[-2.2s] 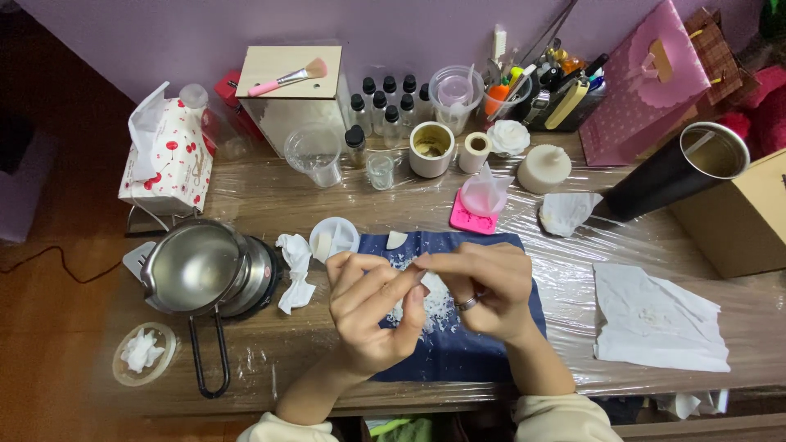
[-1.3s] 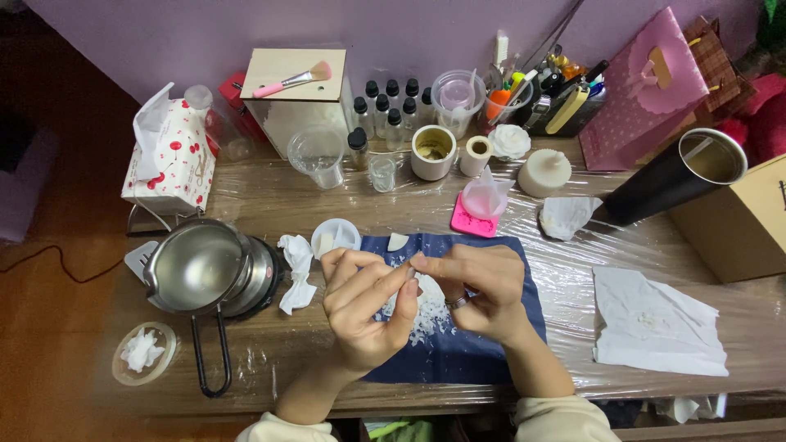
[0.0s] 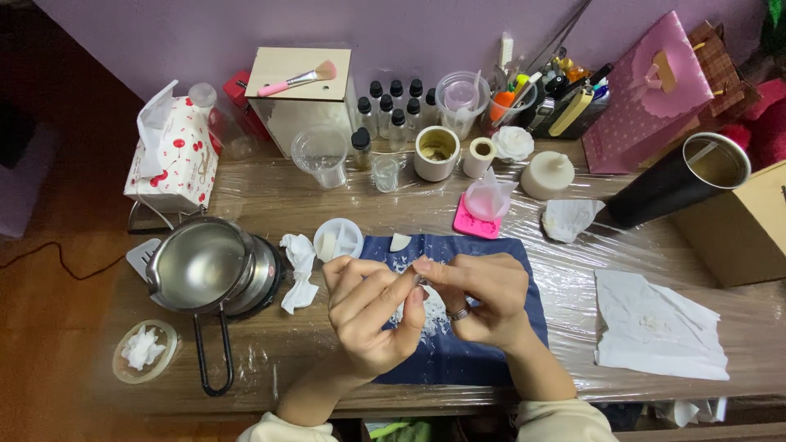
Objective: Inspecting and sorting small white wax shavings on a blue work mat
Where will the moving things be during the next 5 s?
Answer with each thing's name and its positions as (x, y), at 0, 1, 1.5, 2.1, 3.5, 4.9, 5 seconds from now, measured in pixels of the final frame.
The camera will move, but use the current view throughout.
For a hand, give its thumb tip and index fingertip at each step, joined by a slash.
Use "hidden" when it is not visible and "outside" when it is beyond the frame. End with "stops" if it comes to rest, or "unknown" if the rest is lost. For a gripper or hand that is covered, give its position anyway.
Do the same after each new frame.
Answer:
left hand: (415, 287)/(423, 272) (418, 285)/(427, 269) (420, 287)/(428, 270) (424, 288)/(428, 284) (422, 290)/(432, 274) (422, 298)/(426, 289) (422, 298)/(426, 289)
right hand: (448, 276)/(419, 264) (445, 274)/(422, 265) (453, 283)/(426, 265) (458, 286)/(425, 267) (450, 271)/(428, 270) (450, 281)/(426, 285) (449, 280)/(425, 285)

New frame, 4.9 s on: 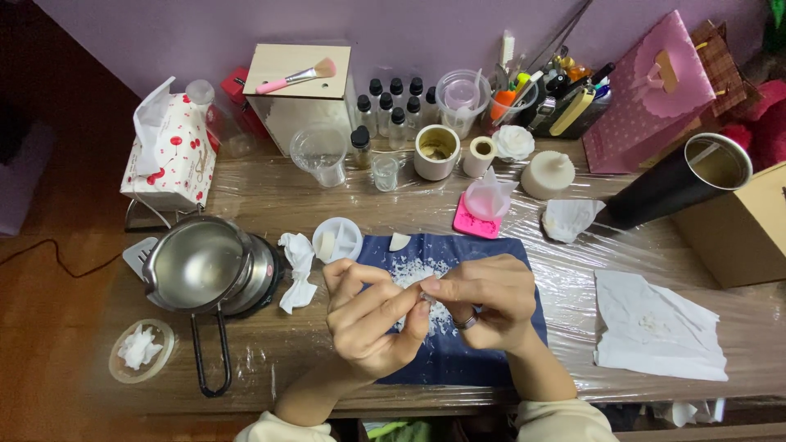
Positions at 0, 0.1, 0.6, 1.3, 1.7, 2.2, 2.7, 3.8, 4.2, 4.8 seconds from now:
small translucent tape strip: (422, 295) (423, 295) (425, 294) (424, 291) (433, 281) (424, 284) (428, 283) (427, 293) (435, 276) (428, 273)
left hand: (423, 299)/(427, 290) (423, 300)/(427, 291) (425, 297)/(427, 294) (422, 295)/(427, 291) (423, 290)/(433, 281) (413, 291)/(420, 281) (426, 292)/(429, 285) (433, 301)/(434, 297) (419, 284)/(428, 270) (408, 268)/(418, 257)
right hand: (452, 282)/(427, 286) (450, 281)/(427, 287) (455, 283)/(427, 284) (456, 277)/(424, 281) (467, 276)/(436, 273) (438, 277)/(418, 272) (464, 278)/(424, 272) (460, 277)/(423, 280) (455, 280)/(444, 276) (442, 290)/(451, 287)

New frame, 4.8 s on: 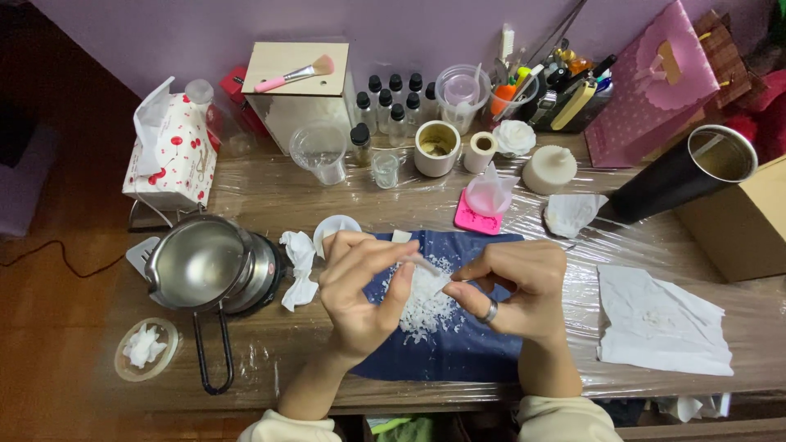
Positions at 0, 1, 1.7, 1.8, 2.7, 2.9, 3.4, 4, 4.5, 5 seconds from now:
small translucent tape strip: (429, 268) (448, 260) (439, 252) (441, 259) (449, 271) stops
left hand: (409, 263)/(419, 252) (422, 267)/(427, 256) (413, 264)/(422, 247) (416, 274)/(426, 257) (426, 287)/(434, 275) (416, 290)/(426, 275) (424, 289)/(432, 276) (427, 284)/(433, 276) (433, 279)/(436, 269) (431, 279)/(438, 276)
right hand: (443, 285)/(452, 282) (441, 268)/(433, 253) (429, 271)/(440, 230) (430, 274)/(428, 231) (452, 282)/(420, 262) (434, 281)/(411, 261) (440, 289)/(414, 265) (466, 271)/(437, 259) (443, 277)/(424, 259) (462, 275)/(429, 262)

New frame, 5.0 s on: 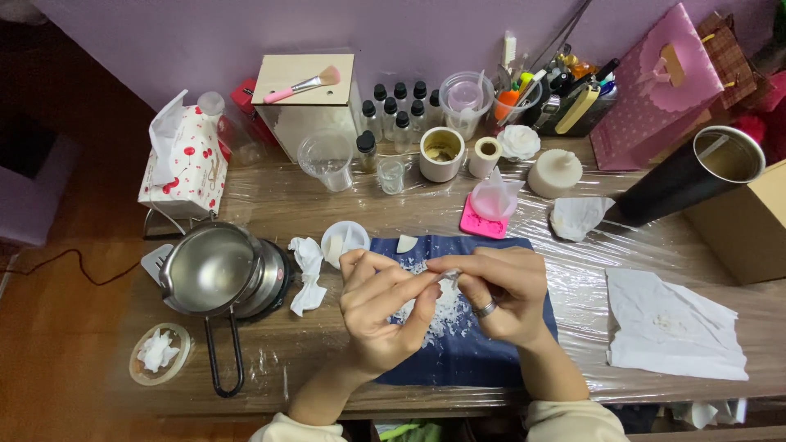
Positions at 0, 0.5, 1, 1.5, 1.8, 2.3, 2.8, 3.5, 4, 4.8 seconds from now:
small translucent tape strip: (448, 274) (431, 280) (427, 270) (429, 278) (430, 283) (435, 287) (443, 296) (439, 290) (446, 295) (449, 296)
left hand: (432, 281)/(439, 278) (421, 290)/(428, 270) (420, 284)/(428, 264) (421, 287)/(429, 269) (426, 289)/(428, 278) (430, 301)/(437, 280) (444, 306)/(445, 295) (432, 304)/(438, 278) (441, 314)/(447, 284) (442, 309)/(446, 285)
right hand: (462, 276)/(431, 264) (439, 280)/(434, 261) (435, 278)/(421, 248) (436, 279)/(422, 248) (448, 275)/(420, 258) (443, 286)/(424, 258) (463, 284)/(429, 272) (448, 287)/(424, 261) (458, 293)/(432, 266) (463, 290)/(435, 266)

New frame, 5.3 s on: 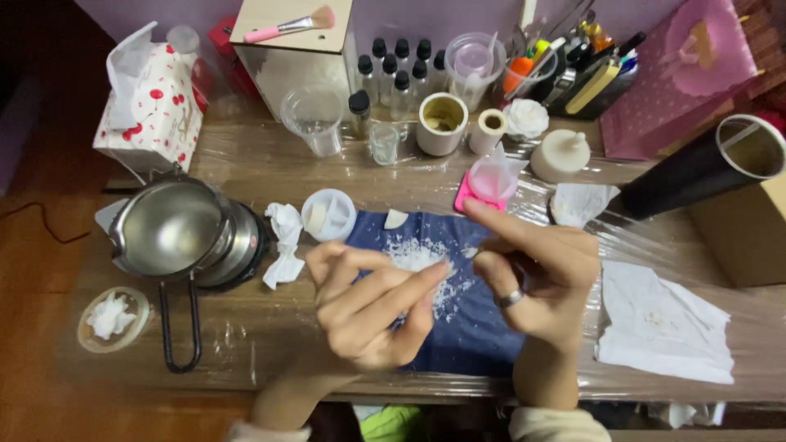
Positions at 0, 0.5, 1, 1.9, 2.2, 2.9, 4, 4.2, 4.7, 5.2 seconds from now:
small translucent tape strip: hidden hidden hidden hidden hidden (252, 371) (388, 352) (369, 351) (385, 341) (429, 277)
left hand: (426, 294)/(445, 268) (373, 382)/(381, 376) (367, 405)/(376, 402) (349, 347)/(355, 338) (341, 334)/(349, 325) (251, 386)/(252, 365) (401, 396)/(395, 360) (389, 390)/(385, 360) (388, 358)/(396, 342) (416, 297)/(439, 261)
right hand: (476, 256)/(463, 222) (437, 294)/(450, 304) (456, 316)/(447, 309) (459, 309)/(446, 282) (450, 312)/(444, 301) (453, 315)/(444, 307) (446, 319)/(458, 322) (467, 313)/(466, 321) (479, 313)/(477, 299) (468, 294)/(464, 298)

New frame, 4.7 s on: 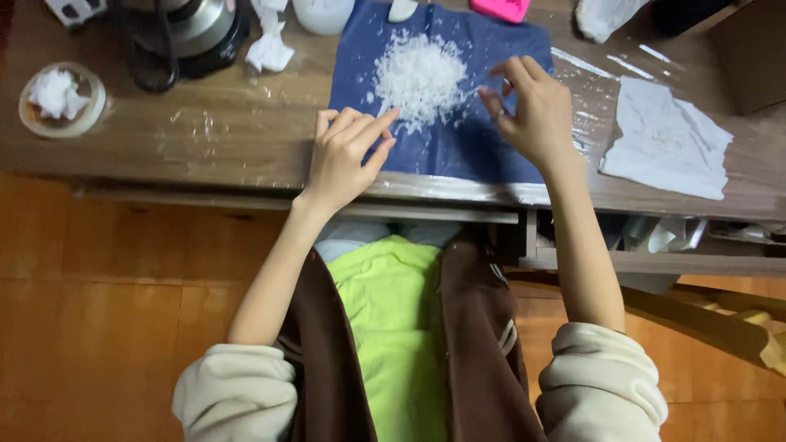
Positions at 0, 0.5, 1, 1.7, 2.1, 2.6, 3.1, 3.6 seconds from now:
small translucent tape strip: (388, 113) outside outside outside outside outside outside outside
left hand: (390, 137)/(400, 112) outside outside outside outside outside outside outside
right hand: (490, 93)/(491, 74) outside outside outside outside outside outside outside

